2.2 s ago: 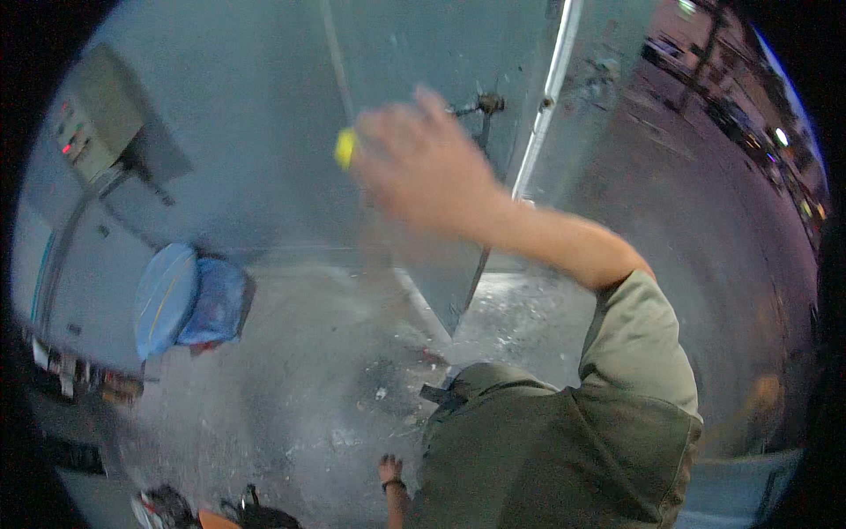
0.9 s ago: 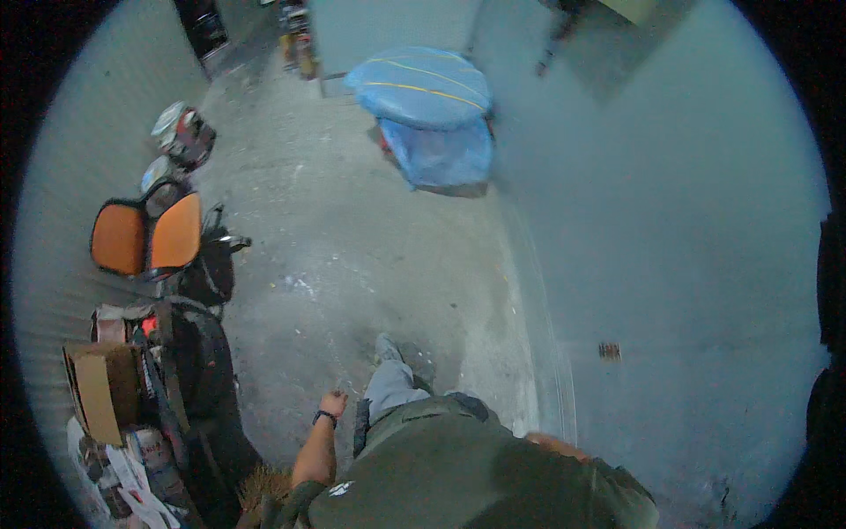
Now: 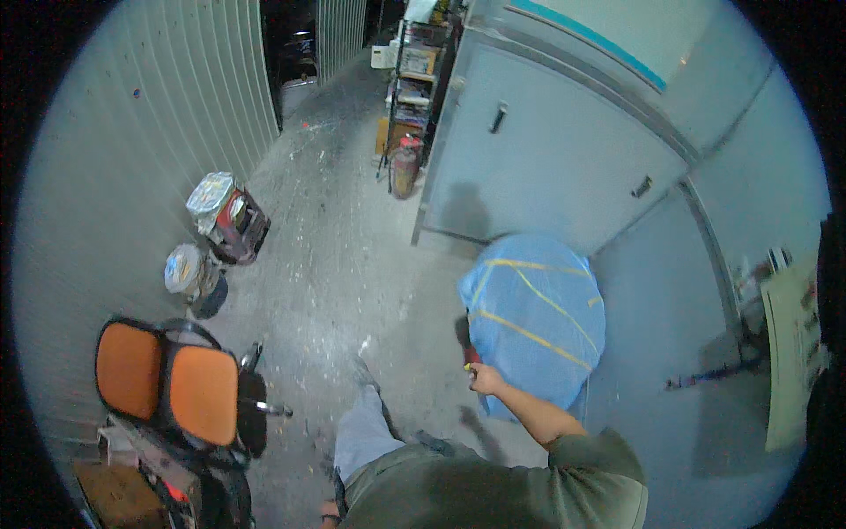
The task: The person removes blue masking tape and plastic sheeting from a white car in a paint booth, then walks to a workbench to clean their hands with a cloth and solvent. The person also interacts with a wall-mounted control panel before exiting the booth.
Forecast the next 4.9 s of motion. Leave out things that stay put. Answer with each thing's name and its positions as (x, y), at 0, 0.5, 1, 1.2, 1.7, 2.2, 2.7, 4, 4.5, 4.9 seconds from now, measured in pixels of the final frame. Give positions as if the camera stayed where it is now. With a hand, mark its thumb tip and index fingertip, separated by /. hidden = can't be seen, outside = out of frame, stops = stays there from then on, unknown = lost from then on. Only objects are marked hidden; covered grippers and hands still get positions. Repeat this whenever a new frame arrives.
white wiping cloth: hidden hidden hidden hidden hidden hidden hidden (401, 1) (416, 4) (427, 6)
left hand: (342, 496)/(337, 497) (250, 243)/(250, 248) (270, 210)/(268, 216) (271, 166)/(270, 170) (283, 83)/(281, 85) (337, 53)/(337, 55) (367, 43)/(368, 44) (402, 5)/(406, 6) (414, 1)/(417, 2) (422, 3)/(430, 2)
right hand: (473, 386)/(471, 371) (412, 308)/(417, 312) (342, 122)/(345, 123) (321, 100)/(324, 103) (345, 61)/(345, 66) (430, 10)/(437, 12) (465, 18)/(472, 19) outside (418, 7)/(423, 7) (428, 8)/(433, 10)

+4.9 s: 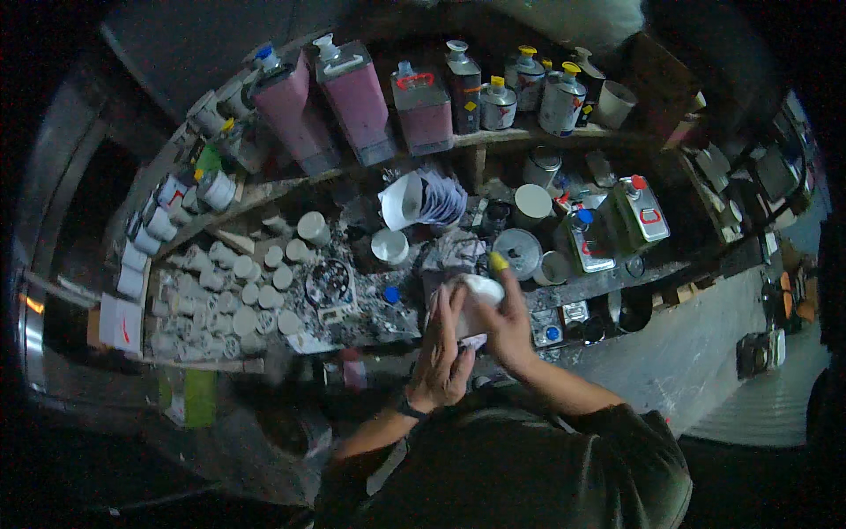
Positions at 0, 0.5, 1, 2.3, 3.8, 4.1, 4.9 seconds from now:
white wiping cloth: (473, 302) (484, 335) (506, 330) (522, 235) (406, 294) (418, 248) (518, 276)
pink solvent can with white handle: (354, 103) (354, 103) (354, 103) (315, 128) (306, 313) (345, 292) (353, 86)
small white can cap: (324, 42) (336, 41) hidden (274, 69) stops
left hand: (467, 344)/(442, 287) (337, 43)/(344, 35) (324, 28)/(314, 32) (347, 162)/(252, 149) (350, 336)/(370, 274) (360, 323)/(336, 245) (385, 80)/(311, 84)
right hand: (480, 298)/(495, 263) (507, 329)/(541, 306) (530, 332)/(562, 312) (546, 231)/(540, 211) (410, 282)/(410, 274) (417, 263)/(430, 231) (532, 283)/(556, 250)

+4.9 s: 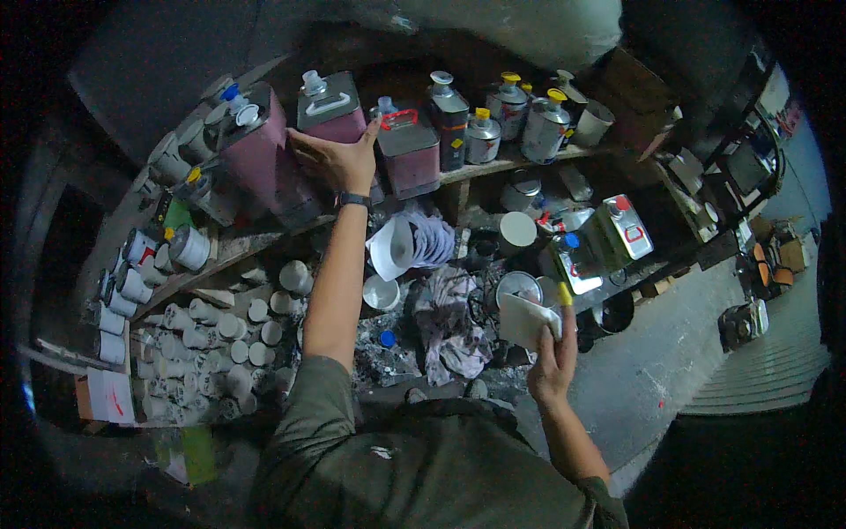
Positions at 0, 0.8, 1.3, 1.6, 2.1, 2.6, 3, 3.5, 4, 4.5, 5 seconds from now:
white wiping cloth: (527, 323) (538, 324) (531, 327) (513, 335) (499, 343) (503, 347) (502, 338) (502, 334) (500, 336) (502, 342) (503, 310)
small white can cap: (247, 115) (311, 68) (308, 69) (306, 70) (303, 72) (312, 64) (310, 65) (310, 69) stops
left hand: (368, 120)/(286, 128) (313, 68)/(296, 70) (305, 77)/(299, 75) (287, 81)/(297, 72) (301, 85)/(303, 80) (309, 66)/(305, 63) (313, 68)/(293, 66) (313, 71)/(308, 60) (304, 74)/(305, 64) (297, 76)/(309, 59) (450, 298)/(473, 262)
right hand: (542, 329)/(561, 293) (553, 334)/(571, 300) (546, 338)/(563, 305) (539, 330)/(540, 303) (525, 335)/(527, 310) (526, 338)/(527, 316) (524, 330)/(526, 308) (526, 327)/(526, 306) (522, 329)/(523, 307) (525, 337)/(526, 312) (532, 313)/(529, 290)

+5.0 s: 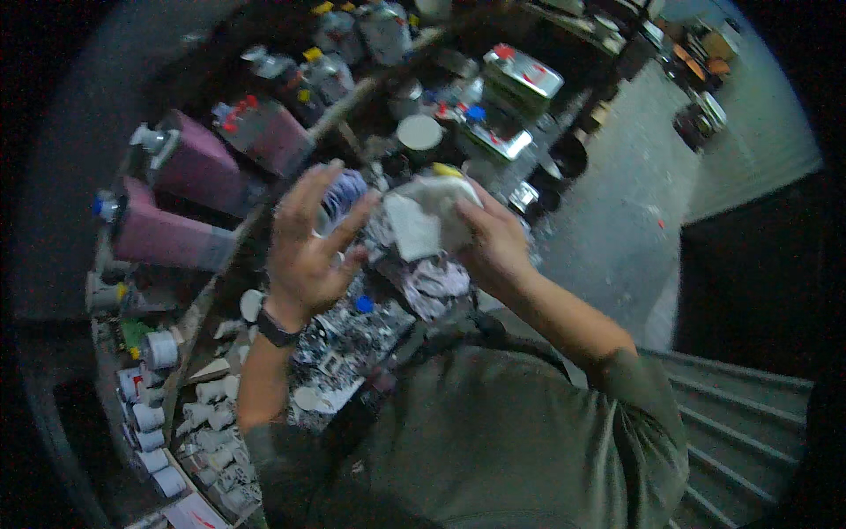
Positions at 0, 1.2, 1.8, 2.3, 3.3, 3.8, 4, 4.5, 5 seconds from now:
white wiping cloth: (430, 216) (481, 305) (607, 314) (636, 286) (619, 297) (619, 328) (647, 312) (633, 320) (630, 305)
left hand: (361, 238)/(360, 190) (485, 329)/(415, 280) (611, 319)/(581, 267) (636, 327)/(602, 265) (607, 358)/(614, 302) (610, 370)/(628, 328) (611, 370)/(632, 323) (623, 380)/(643, 315) (616, 378)/(627, 309)
right hand: (459, 202)/(446, 181) (496, 291)/(478, 274) (625, 297)/(610, 278) (649, 277)/(637, 256) (636, 284)/(622, 267) (632, 318)/(634, 285) (656, 312)/(662, 277) (645, 315)/(655, 276) (624, 318)/(638, 294)

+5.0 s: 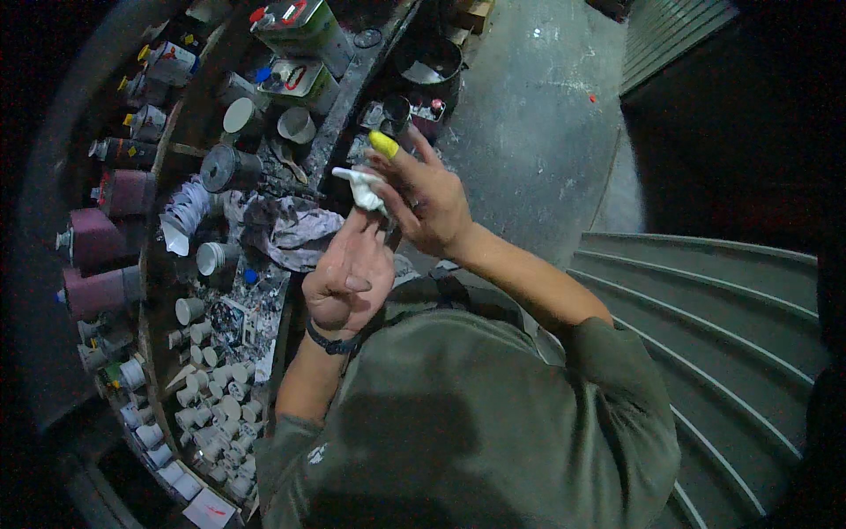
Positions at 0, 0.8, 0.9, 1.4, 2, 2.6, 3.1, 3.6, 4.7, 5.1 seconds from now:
white wiping cloth: (365, 189) (342, 211) (371, 214) (380, 211) (399, 209) (391, 211) (372, 221) (366, 211) (395, 216) (403, 207)
left hand: (350, 290)/(377, 194) (344, 207)/(336, 208) (372, 219)/(354, 211) (352, 211)/(384, 183) (378, 194)/(398, 195) (369, 211)/(387, 203) (369, 221)/(350, 191) (369, 218)/(376, 197) (395, 231)/(398, 195) (402, 212)/(423, 220)
right hand: (373, 207)/(362, 171) (411, 172)/(399, 141) (396, 184)/(395, 142) (365, 213)/(406, 143) (383, 213)/(424, 141) (380, 216)/(419, 152) (444, 217)/(416, 157) (437, 279)/(439, 159) (441, 266)/(424, 200) (458, 213)/(461, 161)

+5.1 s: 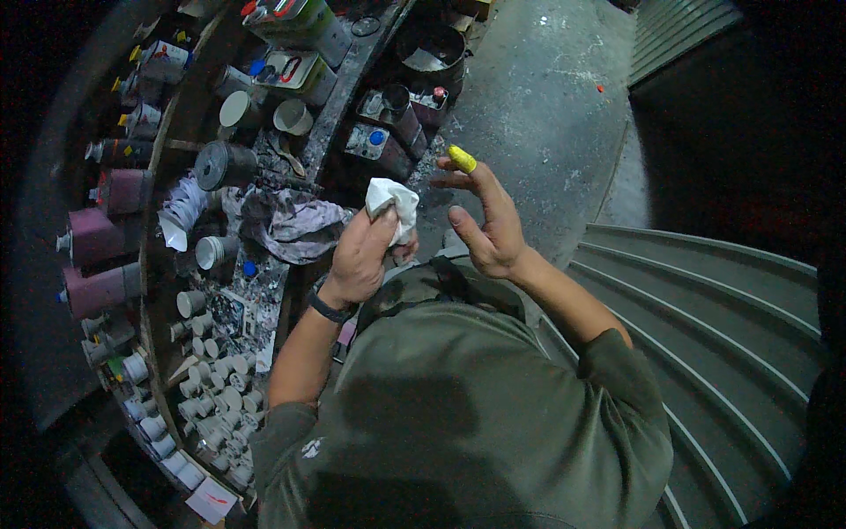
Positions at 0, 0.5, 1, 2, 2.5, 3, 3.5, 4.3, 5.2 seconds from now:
white wiping cloth: (393, 208) (414, 196) (480, 169) outside (477, 17) (529, 5) outside outside outside
left hand: (391, 213)/(414, 221) (419, 204)/(429, 205) (486, 152)/(488, 170) outside (475, 11)/(473, 29) (530, 4)/(535, 3) outside outside outside
right hand: (450, 214)/(454, 159) (479, 205)/(483, 157) (473, 175)/(524, 121) (569, 47)/(581, 47) (583, 40)/(580, 45) (595, 5)/(565, 5) outside outside outside

